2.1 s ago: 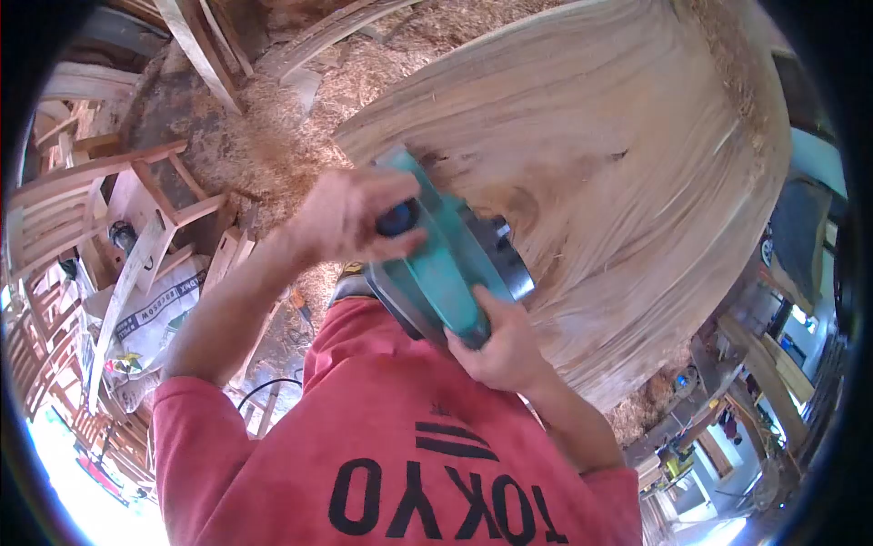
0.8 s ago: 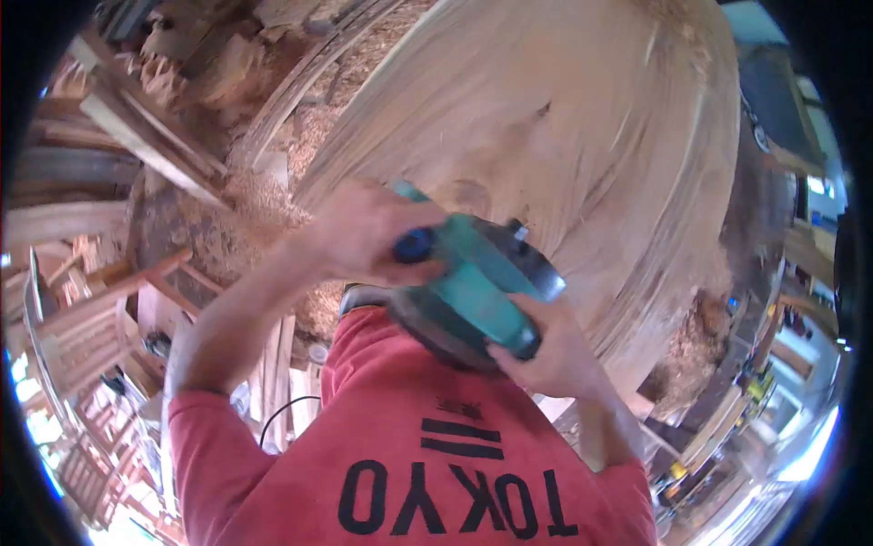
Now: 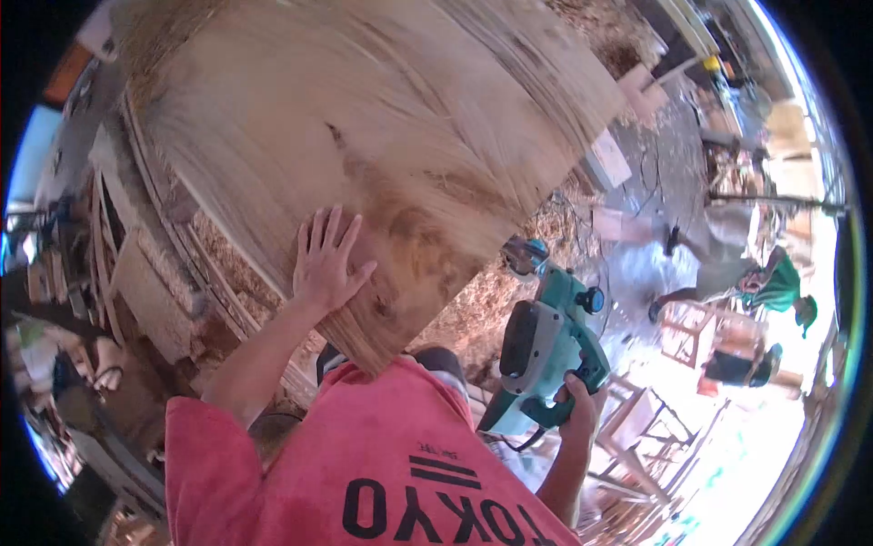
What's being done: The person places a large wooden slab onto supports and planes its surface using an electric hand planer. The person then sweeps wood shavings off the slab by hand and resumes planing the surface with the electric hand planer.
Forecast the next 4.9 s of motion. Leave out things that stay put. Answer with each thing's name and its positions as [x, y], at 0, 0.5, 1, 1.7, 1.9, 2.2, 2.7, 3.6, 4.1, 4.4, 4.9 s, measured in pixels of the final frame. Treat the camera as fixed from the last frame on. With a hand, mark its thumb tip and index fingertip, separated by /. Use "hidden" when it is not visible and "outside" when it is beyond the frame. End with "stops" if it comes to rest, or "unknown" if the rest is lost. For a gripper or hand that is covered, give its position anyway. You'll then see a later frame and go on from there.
teal electric hand planer: [546, 355] [461, 402] [412, 355] [385, 353] [380, 353] [376, 348] [373, 348] [438, 402] [411, 390] [408, 377] [457, 324]
left hand: [369, 265]/[357, 216] [441, 268]/[454, 227] [435, 262]/[454, 225] [446, 276]/[443, 244] [445, 295]/[440, 273] [440, 299]/[436, 272] [440, 305]/[437, 274] [413, 219]/[433, 190] [455, 321]/[457, 298] [447, 365]/[443, 343] [490, 309]/[491, 289]
right hand: [571, 378]/[581, 357] [506, 418]/[500, 412] [428, 369]/[426, 368] [380, 348]/[385, 346] [377, 347]/[383, 344] [372, 342]/[380, 339] [370, 342]/[378, 340] [416, 415]/[425, 413] [378, 431]/[397, 421] [366, 408]/[380, 408] [421, 355]/[432, 353]

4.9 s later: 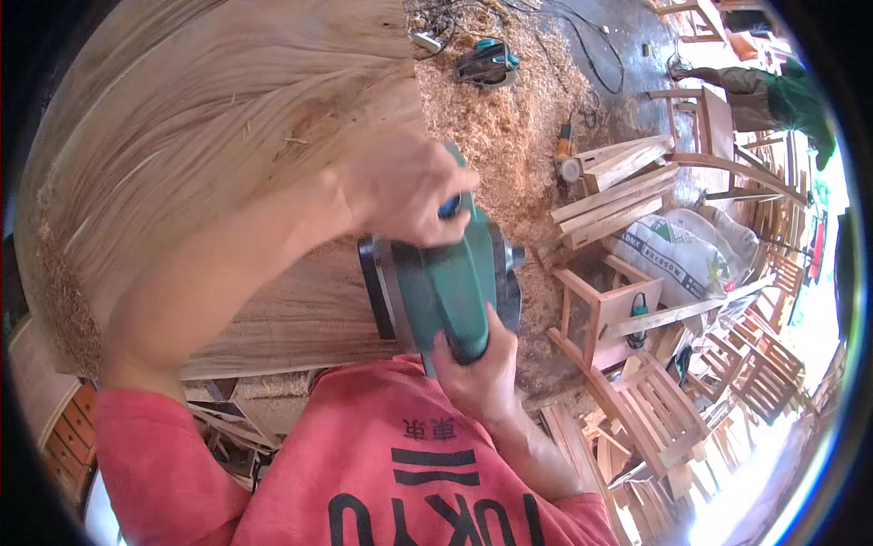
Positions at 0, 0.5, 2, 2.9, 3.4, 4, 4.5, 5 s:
teal electric hand planer: [443, 270] [468, 340] [498, 285] [463, 282] [468, 295] [568, 359] [588, 256] [485, 190]
left hand: [461, 216]/[439, 193] [484, 303]/[465, 285] [404, 175]/[394, 118] [438, 200]/[426, 186] [408, 216]/[394, 163] [382, 335]/[363, 288] [378, 336]/[357, 291] [444, 221]/[410, 203]
right hand: [442, 335]/[452, 320] [466, 405]/[478, 385] [521, 300]/[529, 289] [465, 284]/[463, 284] [467, 302]/[469, 298] [569, 375]/[580, 354] [614, 312]/[614, 285] [565, 214]/[531, 175]

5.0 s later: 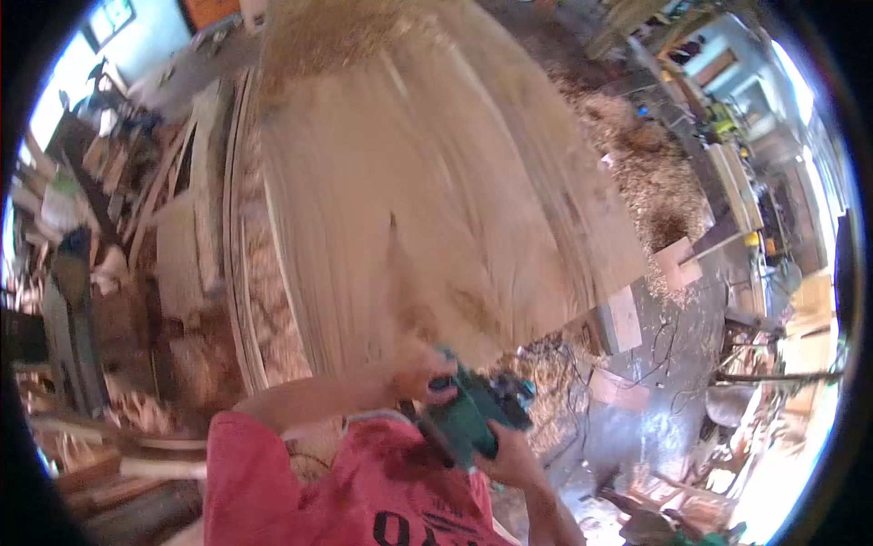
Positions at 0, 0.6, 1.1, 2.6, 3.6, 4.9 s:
teal electric hand planer: [471, 409] [513, 339] [397, 335] [504, 323] [508, 296] [494, 240]
left hand: [452, 395]/[453, 377] [298, 380]/[301, 388] [317, 386]/[314, 387] [285, 294]/[291, 311] [288, 294]/[278, 299] [294, 245]/[271, 256]
right hand: [473, 451]/[482, 429] [557, 358]/[548, 341] [411, 349]/[402, 327] [549, 343]/[544, 342] [550, 310]/[539, 305] [524, 250]/[516, 255]

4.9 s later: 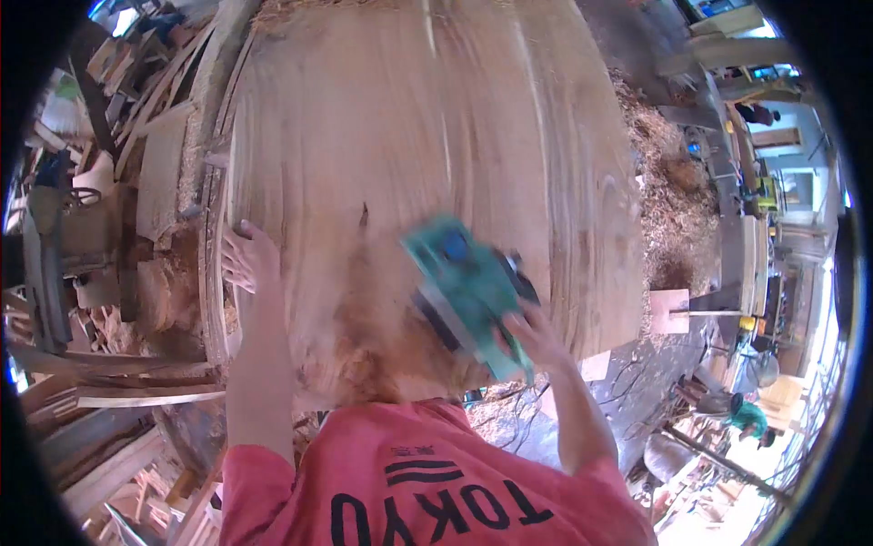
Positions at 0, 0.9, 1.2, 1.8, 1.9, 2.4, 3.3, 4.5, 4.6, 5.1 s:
teal electric hand planer: [471, 289] [547, 434] [477, 441] [414, 474] [449, 485] [504, 526] [569, 490] [716, 262] [711, 241] [698, 127]
black power cord: hidden hidden hidden [295, 462] [364, 481] [505, 494] [642, 414] [688, 297] [696, 269] [687, 192]
left hand: [246, 223]/[223, 228] [300, 323]/[267, 300] [246, 386]/[238, 376] [305, 470]/[306, 439] [355, 495]/[367, 476] [491, 441]/[488, 429] [643, 375]/[642, 368] [654, 295]/[645, 298] [666, 271]/[654, 272] [651, 204]/[640, 209]
right hand: [501, 319]/[491, 314] [552, 478]/[559, 467] [477, 487]/[483, 475] [457, 532]/[451, 527] [501, 545]/[492, 537] outside [608, 506]/[604, 500] [737, 252]/[732, 247] [730, 230]/[725, 225] [711, 121]/[704, 116]

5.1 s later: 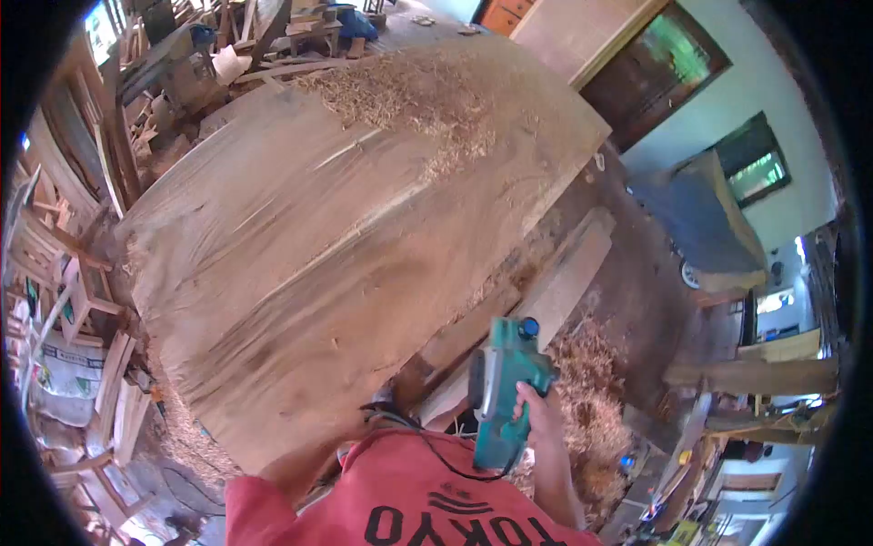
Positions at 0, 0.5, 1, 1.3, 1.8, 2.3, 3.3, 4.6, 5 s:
teal electric hand planer: [507, 389] [428, 254] [412, 243] stops
black power cord: [434, 448] [459, 368] [470, 345] [481, 356] [478, 275] stops
pile of wood shavings: [409, 102] [409, 102] [409, 102] [409, 102] [409, 102] [421, 100] [434, 116] [452, 106] [452, 106]
left hand: [382, 419]/[377, 418] [412, 415]/[410, 415] [465, 386]/[467, 396] [515, 365]/[514, 379] [536, 208]/[510, 203] [385, 91]/[366, 81] [376, 80]/[360, 82] [488, 213]/[464, 206] [538, 225]/[525, 210]
right hand: [516, 385]/[521, 377] [435, 252]/[429, 243] [462, 221]/[453, 213] [505, 177]/[506, 161] [493, 134]/[504, 120] [491, 138]/[501, 122] [493, 135]/[499, 122] [516, 208]/[503, 188] [527, 169]/[528, 153]

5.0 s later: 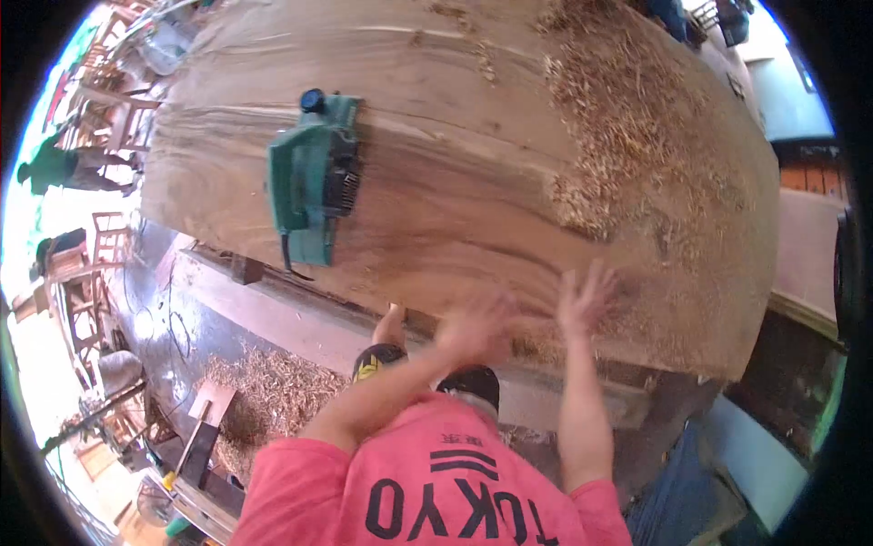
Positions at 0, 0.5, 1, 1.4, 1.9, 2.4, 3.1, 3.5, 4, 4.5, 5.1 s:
teal electric hand planer: [314, 180] [314, 180] [361, 216] [415, 257] [403, 122] [397, 112] [375, 59] [391, 158] [384, 55] [425, 117] [425, 19]
black power cord: [297, 273] [297, 273] [320, 256] [341, 240] [374, 218] [357, 218] [345, 171] [349, 168] [354, 164] [369, 151] [386, 137]
left hand: [486, 337]/[497, 304] [238, 212]/[237, 211] [263, 190]/[244, 179] [305, 79]/[287, 77] [310, 76]/[288, 74] [310, 76]/[287, 74] [308, 78]/[287, 74] [306, 78]/[287, 74] [307, 78]/[288, 73] [321, 80]/[302, 72] [318, 72]/[295, 68]
right hand: [585, 276]/[617, 265] [339, 215]/[363, 189] [321, 234]/[339, 220] [388, 289]/[399, 281] [377, 113]/[390, 112] [366, 101]/[380, 100] [354, 26]/[362, 41] [367, 149]/[375, 164] [362, 20]/[371, 39] [401, 99]/[423, 104] outside

